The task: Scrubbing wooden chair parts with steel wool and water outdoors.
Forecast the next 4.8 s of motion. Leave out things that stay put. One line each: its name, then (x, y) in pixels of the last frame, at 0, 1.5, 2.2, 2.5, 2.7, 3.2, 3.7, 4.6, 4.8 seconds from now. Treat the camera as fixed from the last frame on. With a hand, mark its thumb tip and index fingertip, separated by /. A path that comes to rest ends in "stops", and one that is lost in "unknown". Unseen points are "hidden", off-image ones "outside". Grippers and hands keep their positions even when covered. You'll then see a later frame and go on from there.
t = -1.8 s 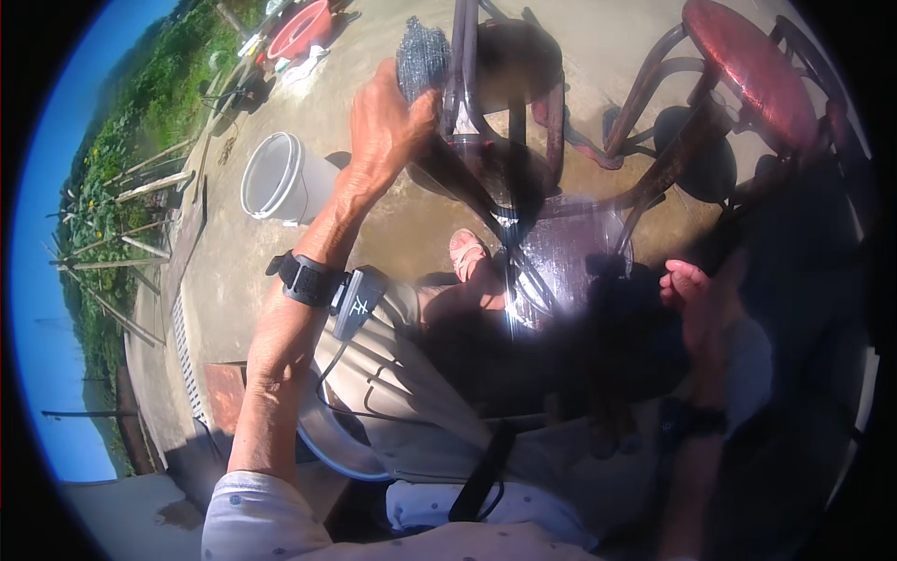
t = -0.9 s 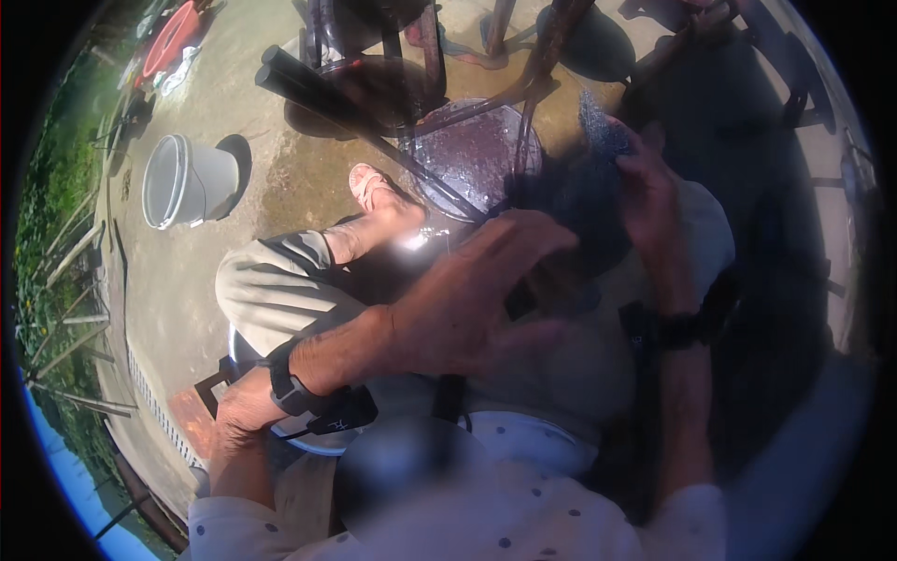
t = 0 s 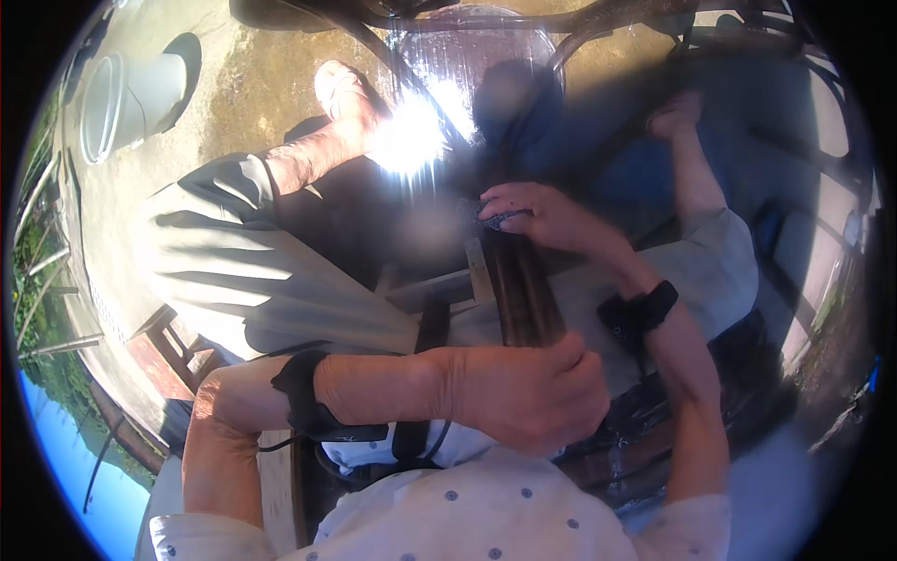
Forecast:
steel wool scrubber: (502, 219) (503, 202) (623, 314) (538, 382) (514, 351) (536, 370) (610, 352) (568, 377) (563, 360)
dark brown round stool: (474, 77) (493, 87) (487, 94) (484, 94) stops
left hand: (567, 401)/(581, 389) (582, 411)/(598, 402) (545, 350)/(578, 315) (528, 376)/(570, 328) (530, 348)/(553, 325) (545, 357)/(571, 319) (545, 340)/(585, 323) (546, 358)/(582, 317) (551, 352)/(584, 311)
right hand: (506, 228)/(486, 214) (505, 212)/(493, 200) (638, 341)/(631, 287) (512, 409)/(506, 402) (524, 378)/(530, 363) (531, 400)/(523, 396) (595, 379)/(612, 341) (548, 406)/(535, 417) (589, 396)/(581, 402)

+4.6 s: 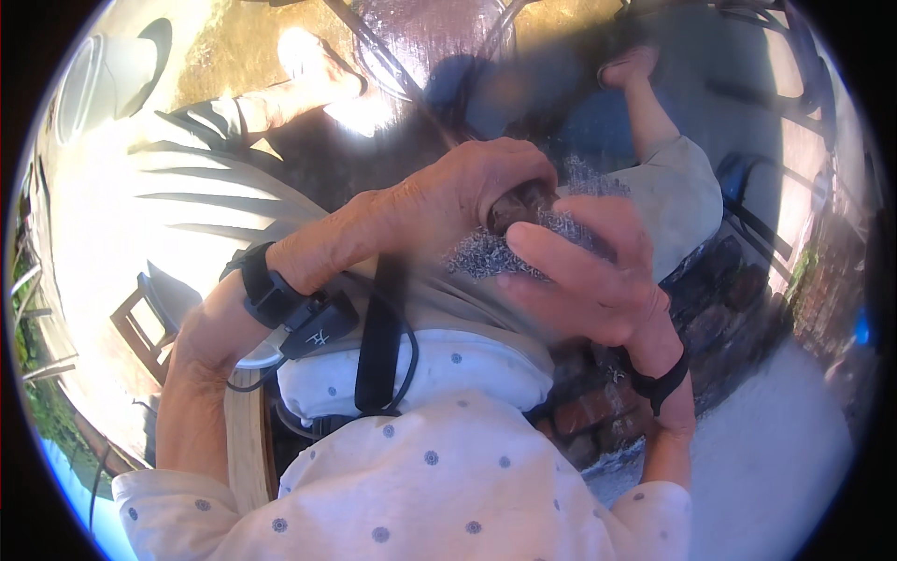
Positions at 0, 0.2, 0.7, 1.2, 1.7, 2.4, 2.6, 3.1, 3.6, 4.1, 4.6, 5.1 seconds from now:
steel wool scrubber: (547, 231) (537, 212) (596, 164) (542, 218) (479, 169) (475, 211) (457, 126) (464, 179) (470, 175) (448, 145) (586, 159) (584, 105)
dark brown round stool: (432, 45) (425, 47) (428, 46) (422, 47) (424, 29) (410, 32) (425, 28) (412, 39) (409, 36) (424, 15) (400, 49) (443, 17)
left hand: (519, 242)/(548, 191) (523, 238)/(549, 187) (507, 228)/(544, 183) (505, 236)/(542, 187) (553, 275)/(568, 257) (568, 291)/(570, 266) (585, 296)/(583, 270) (573, 297)/(584, 265) (575, 299)/(584, 269) (570, 280)/(582, 265) (489, 224)/(526, 167) (485, 183)/(504, 128)
right hand: (532, 279)/(520, 278) (575, 258)/(568, 249) (616, 222)/(610, 186) (584, 264)/(567, 242) (523, 177)/(500, 155) (516, 193)/(486, 184) (474, 138)/(461, 134) (501, 175)/(477, 167) (504, 174)/(477, 165) (474, 148)/(460, 143) (613, 159)/(576, 125) (611, 82)/(576, 55)

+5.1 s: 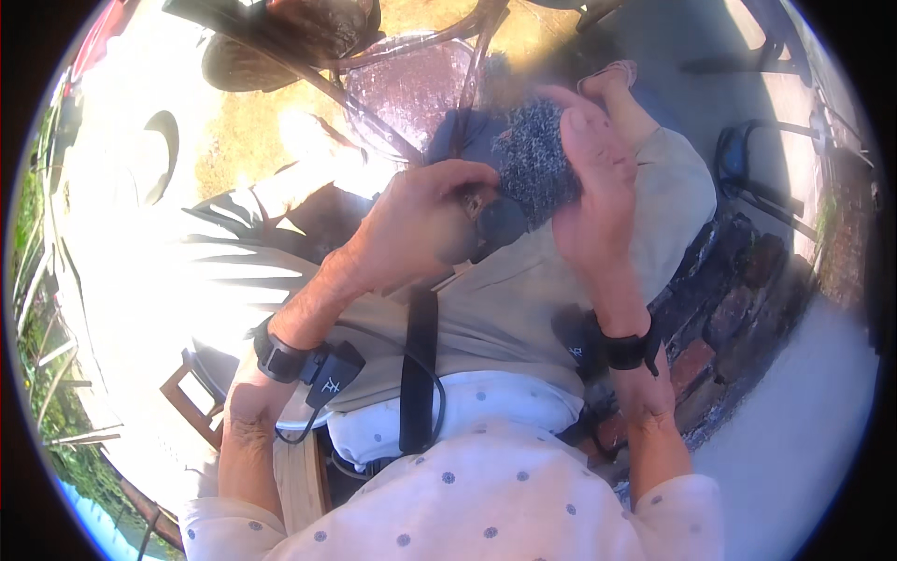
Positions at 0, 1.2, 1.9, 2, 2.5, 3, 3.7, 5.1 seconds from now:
steel wool scrubber: (535, 154) (615, 12) (693, 123) (694, 130) (686, 116) (638, 221) (641, 147) (604, 178)
dark brown round stool: (409, 98) (411, 81) (434, 70) (447, 64) (451, 62) (436, 73) (433, 86) (438, 83)
left hand: (479, 237)/(484, 185) (461, 306)/(484, 259) (450, 289)/(475, 241) (424, 241)/(433, 185) (348, 84)/(320, 43) (249, 33)/(245, 14) (253, 77)/(238, 76) (271, 88)/(245, 83)
right hand: (552, 126)/(520, 110) outside (706, 111)/(714, 95) (708, 115)/(716, 101) (689, 89)/(699, 81) (636, 176)/(632, 143) (641, 133)/(636, 118) (619, 194)/(640, 172)

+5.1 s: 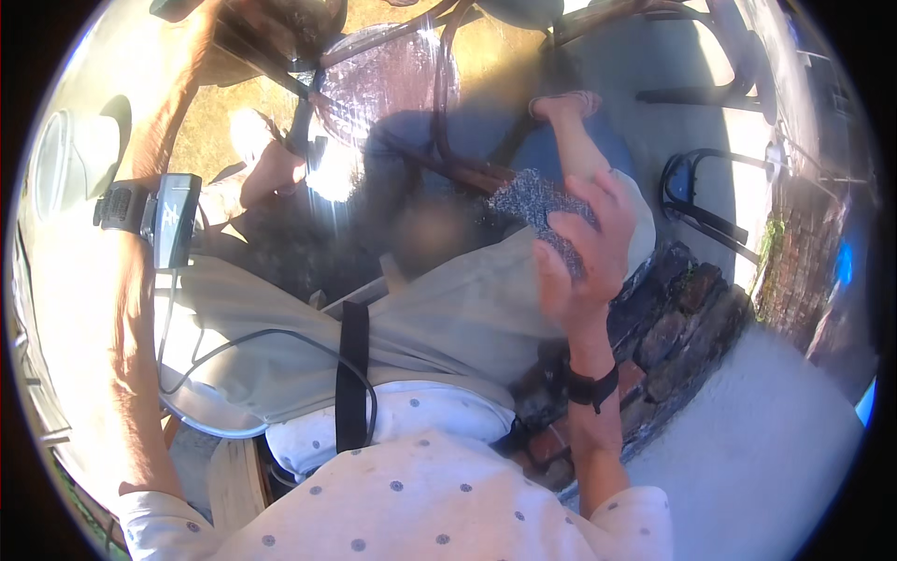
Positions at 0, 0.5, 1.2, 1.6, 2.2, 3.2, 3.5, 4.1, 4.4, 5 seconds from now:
steel wool scrubber: (544, 210) (637, 165) (595, 99) (517, 109) (521, 173) (462, 152) (515, 177) (468, 153) (554, 210) (531, 181)
dark brown round stool: (388, 91) (396, 93) (409, 60) (407, 69) (407, 72) (403, 64) (406, 63) (414, 56) (407, 71) (410, 76)
left hand: (222, 85)/(199, 77) (254, 59)/(227, 45) (592, 184)/(578, 72) (520, 157)/(523, 118) (508, 197)/(506, 180) (465, 158)/(456, 154) (502, 183)/(500, 172) (464, 160)/(455, 158) (546, 228)/(546, 188) (526, 202)/(528, 174)
right hand: (557, 228)/(582, 207) (660, 166)/(648, 143) (662, 155)/(611, 70) (598, 157)/(612, 113) (590, 170)/(572, 147) (585, 198)/(572, 190) (591, 199)/(577, 186) (600, 218)/(588, 200) (597, 204)/(584, 181) (592, 221)/(577, 193)

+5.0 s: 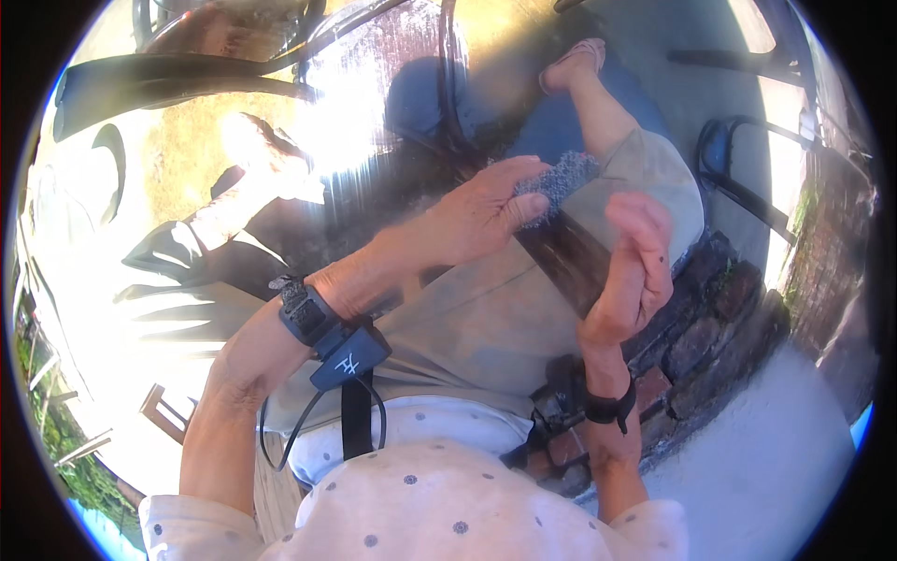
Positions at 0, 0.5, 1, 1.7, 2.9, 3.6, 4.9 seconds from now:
steel wool scrubber: (554, 182) (508, 153) (477, 145) (581, 221) (696, 161) (633, 147) (574, 205)
dark brown round stool: (385, 73) (375, 74) (393, 58) (393, 74) (411, 103) (395, 83) (386, 78)
left hand: (548, 213)/(551, 171) (513, 178)/(513, 151) (476, 159)/(469, 144) (565, 245)/(576, 200) (666, 188)/(666, 150) (550, 159)/(561, 165) (536, 165)/(550, 177)
right hand: (626, 245)/(609, 213) (620, 237)/(604, 204) (631, 256)/(616, 239) (632, 203)/(622, 172) (695, 172)/(691, 128) (601, 154)/(618, 126) (560, 216)/(581, 184)

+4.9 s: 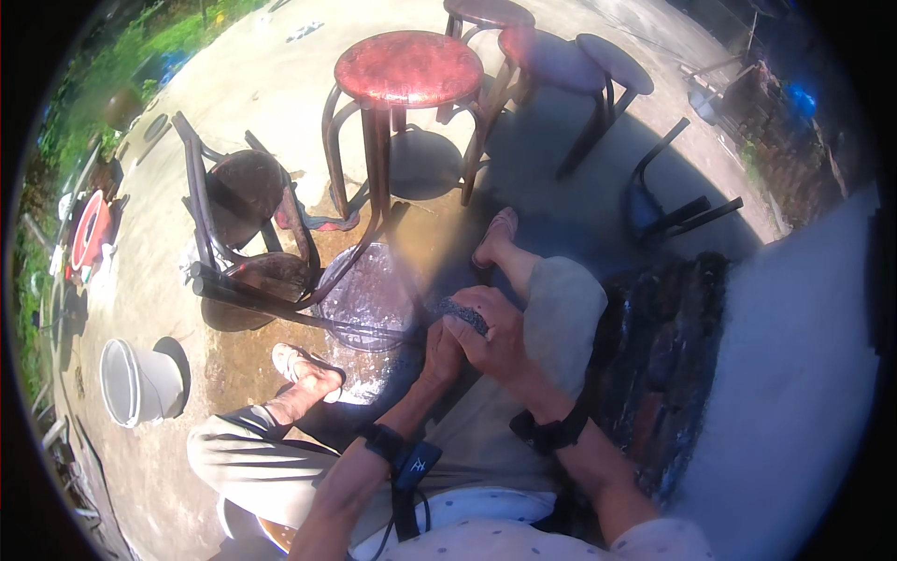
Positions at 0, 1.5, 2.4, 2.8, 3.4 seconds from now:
steel wool scrubber: (457, 313) (484, 297) (475, 299) (499, 304) (446, 295)
dark brown round stool: (367, 297) (351, 306) (349, 303) (368, 299) (311, 339)
left hand: (454, 310)/(475, 315) (493, 331)/(480, 318) (495, 336)/(486, 309) (481, 346)/(474, 312) (469, 342)/(424, 264)
right hand: (453, 321)/(455, 301) (485, 296)/(481, 287) (499, 289)/(487, 291) (491, 293)/(482, 294) (453, 305)/(447, 265)

